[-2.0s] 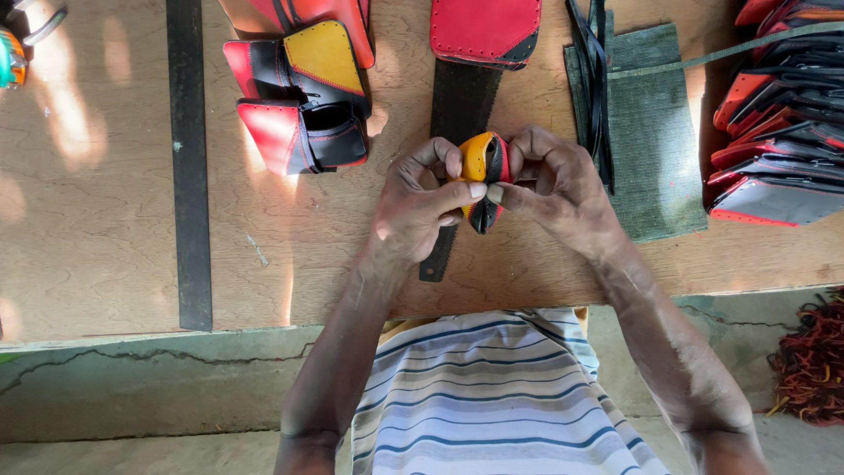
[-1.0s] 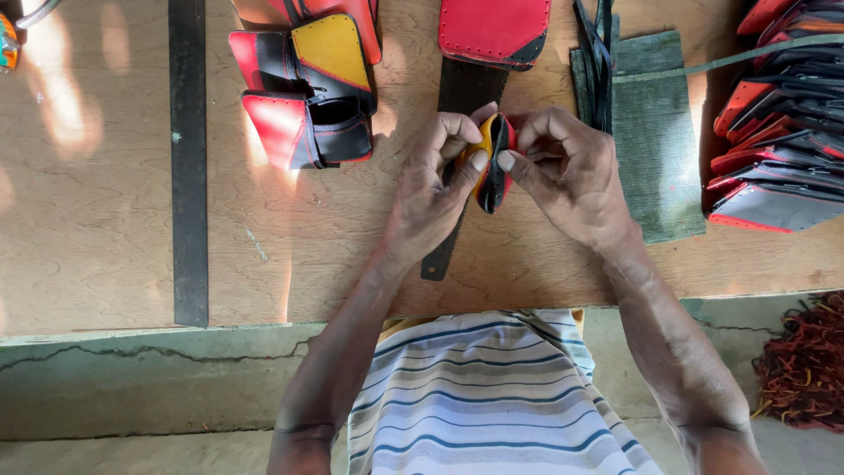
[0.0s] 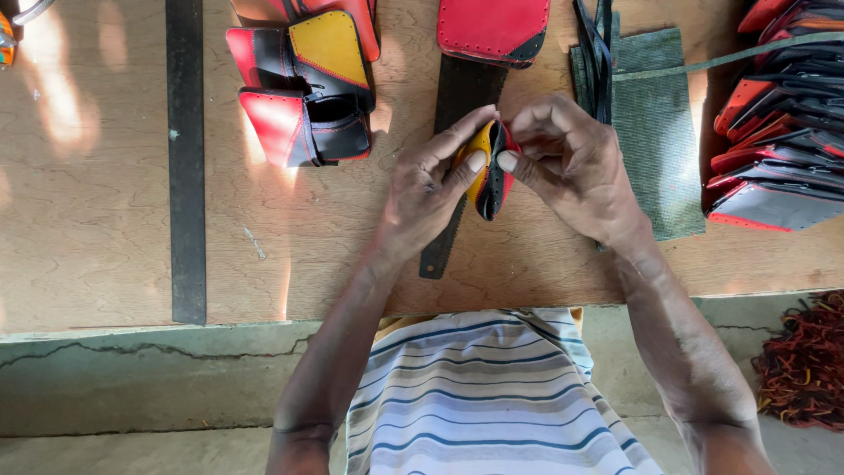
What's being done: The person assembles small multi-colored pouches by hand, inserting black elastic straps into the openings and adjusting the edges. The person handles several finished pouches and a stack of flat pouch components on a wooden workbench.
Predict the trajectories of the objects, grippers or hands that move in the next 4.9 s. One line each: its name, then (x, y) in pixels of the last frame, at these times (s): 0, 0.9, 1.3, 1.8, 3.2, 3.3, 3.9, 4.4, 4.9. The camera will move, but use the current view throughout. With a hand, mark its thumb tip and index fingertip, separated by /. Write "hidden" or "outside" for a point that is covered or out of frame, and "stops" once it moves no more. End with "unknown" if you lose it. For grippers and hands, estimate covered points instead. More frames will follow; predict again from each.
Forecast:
red, yellow and black leather pouch: (489, 168) (489, 177) (494, 178) (494, 182) (489, 194) (489, 196) (491, 198) (489, 199) (481, 193)
left hand: (492, 151)/(492, 98) (488, 169)/(489, 122) (491, 169)/(493, 121) (489, 166)/(492, 128) (483, 180)/(491, 150) (482, 183)/(493, 153) (483, 195)/(494, 169) (481, 200)/(492, 175) (475, 208)/(469, 164)
right hand: (505, 159)/(518, 137) (503, 164)/(512, 160) (497, 145)/(494, 137) (495, 149)/(497, 143) (499, 180)/(504, 173) (498, 183)/(504, 176) (496, 196)/(499, 183) (496, 203)/(501, 195) (491, 213)/(499, 195)

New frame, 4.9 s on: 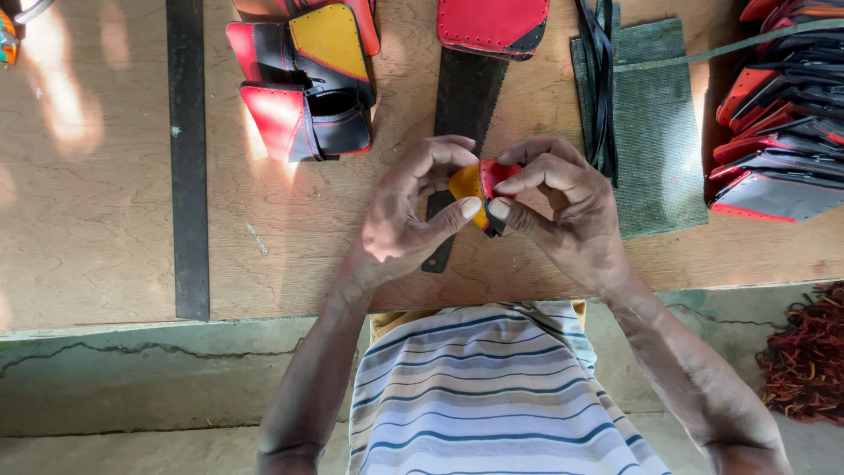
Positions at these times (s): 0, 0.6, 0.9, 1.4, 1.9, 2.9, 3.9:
red, yellow and black leather pouch: (483, 191) (484, 197) (484, 198) (482, 203) (485, 195) (484, 154) (472, 154)
left hand: (476, 207)/(470, 161) (480, 223)/(476, 152) (482, 229)/(479, 165) (484, 226)/(475, 184) (482, 211)/(483, 176) (485, 204)/(455, 163) (438, 210)/(418, 158)
right hand: (493, 212)/(501, 194) (498, 226)/(507, 190) (501, 235)/(506, 194) (499, 246)/(508, 200) (510, 197)/(503, 175) (500, 198)/(502, 174) (528, 173)/(535, 156)

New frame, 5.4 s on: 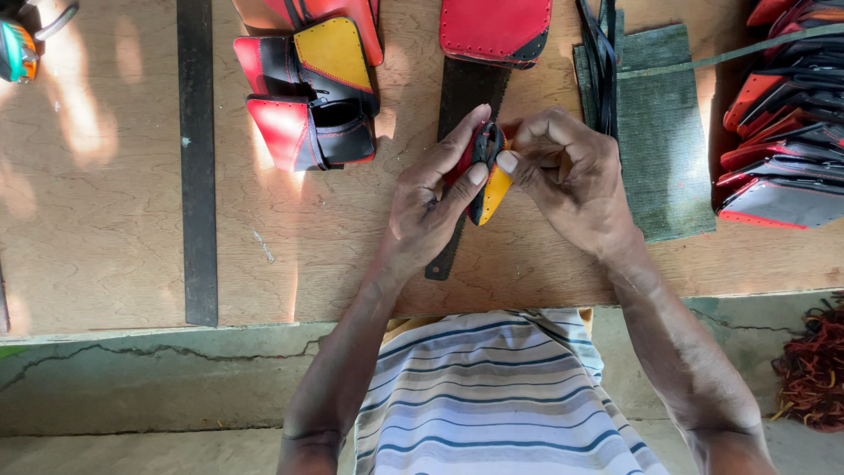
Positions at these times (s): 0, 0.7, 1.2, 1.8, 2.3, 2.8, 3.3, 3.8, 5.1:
red, yellow and black leather pouch: (484, 173) (484, 173) (487, 180) (488, 187) (484, 192) (481, 197) (481, 206) (475, 196) (476, 191)
left hand: (485, 171)/(479, 112) (484, 172)/(477, 114) (486, 161)/(487, 114) (490, 164)/(491, 121) (487, 161)/(491, 128) (477, 168)/(482, 139) (475, 186)/(484, 159) (464, 180)/(479, 134) (474, 176)/(487, 148)
right hand: (504, 160)/(518, 152) (497, 163)/(522, 167) (497, 162)/(503, 145) (500, 163)/(508, 158) (497, 164)/(504, 159) (501, 172)/(499, 160) (498, 186)/(494, 171) (501, 182)/(494, 155) (490, 180)/(485, 161)

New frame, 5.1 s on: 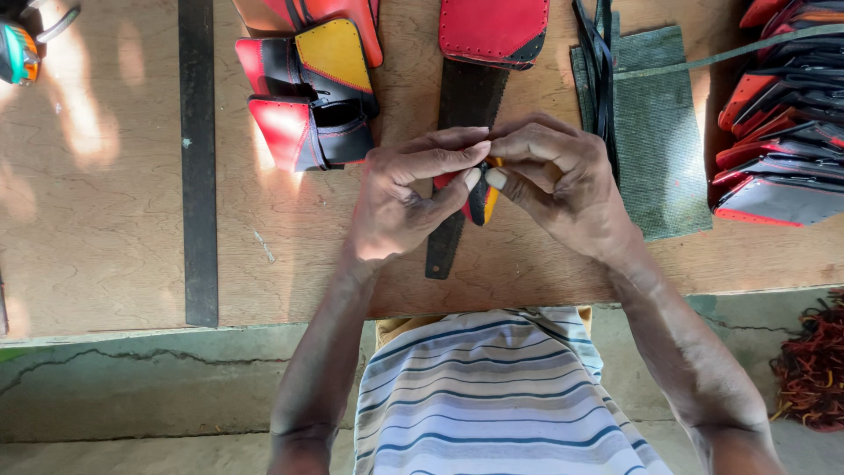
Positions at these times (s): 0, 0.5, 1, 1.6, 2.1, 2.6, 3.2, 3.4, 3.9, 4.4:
red, yellow and black leather pouch: (475, 189) (472, 157) (469, 176) (465, 180) (466, 180) (468, 179) (463, 189) (462, 187) (470, 195) (462, 190)
left hand: (473, 174)/(486, 145) (468, 180)/(463, 114) (471, 187)/(465, 164) (469, 205)/(466, 175) (475, 209)/(477, 176) (471, 193)/(470, 166) (471, 218)/(463, 187) (472, 211)/(470, 184) (463, 152)/(475, 139) (473, 196)/(471, 152)
right hand: (489, 178)/(484, 158) (487, 180)/(495, 156) (493, 193)/(492, 177) (487, 211)/(490, 186) (500, 209)/(491, 177) (493, 198)/(491, 175) (494, 220)/(494, 198) (495, 215)/(490, 183) (494, 178)/(488, 155) (493, 183)/(489, 162)

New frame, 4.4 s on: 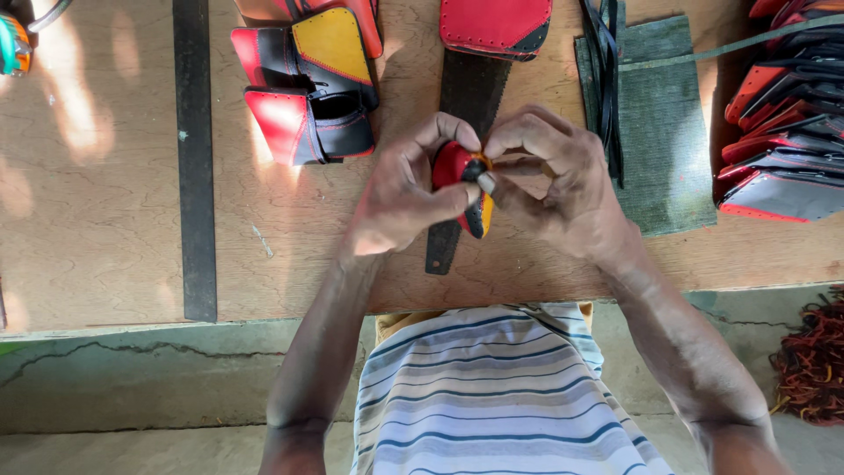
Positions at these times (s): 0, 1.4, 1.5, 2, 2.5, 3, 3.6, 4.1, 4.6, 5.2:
red, yellow and black leather pouch: (464, 185) (486, 182) (487, 182) (506, 164) (469, 217) (482, 147) (474, 170) (466, 170) (478, 166) (484, 171)
black elastic strap: (738, 47) (738, 47) (814, 45) outside (666, 206) (552, 180) (537, 179) (522, 178) (534, 164) (518, 170)
left hand: (475, 191)/(473, 146) (578, 187)/(588, 140) (573, 188)/(614, 118) (585, 171)/(633, 108) (474, 250)/(473, 149) (476, 183)/(467, 104) (464, 189)/(461, 154) (450, 199)/(454, 164) (473, 191)/(473, 143) (486, 190)/(491, 140)
right hand: (495, 177)/(492, 156) (661, 100)/(655, 57) (658, 88)/(652, 50) (753, 68)/(758, 70) (640, 175)/(640, 160) (528, 188)/(525, 173) (492, 171)/(496, 158) (487, 162)/(492, 155) (506, 174)/(510, 158) (500, 185)/(508, 170)

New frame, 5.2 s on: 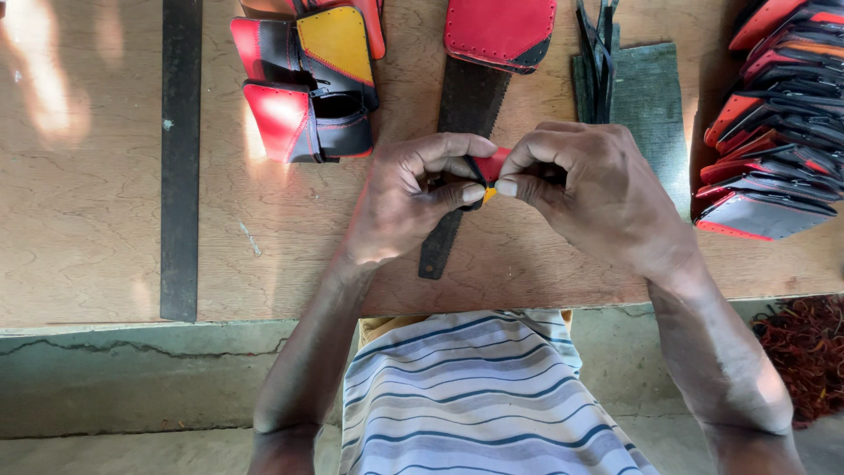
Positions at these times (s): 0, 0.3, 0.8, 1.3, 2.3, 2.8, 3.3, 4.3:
red, yellow and black leather pouch: (484, 174) (483, 174) (483, 173) (485, 171) (472, 177) (466, 181) (446, 174) (467, 181)
black elastic strap: (538, 172) (539, 174) (526, 185) (539, 179) (529, 171) (520, 176) (514, 188) (517, 178)
left hand: (485, 193)/(493, 144) (482, 194)/(489, 146) (477, 195)/(489, 148) (482, 187)/(474, 157) (474, 187)/(467, 151) (457, 199)/(450, 170) (464, 201)/(436, 176) (463, 220)/(434, 187)
right hand: (502, 189)/(510, 174) (510, 185)/(511, 174) (506, 201)/(512, 178) (535, 196)/(542, 179) (533, 172)/(530, 165) (521, 177)/(517, 170) (492, 204)/(492, 190) (494, 207)/(499, 187)

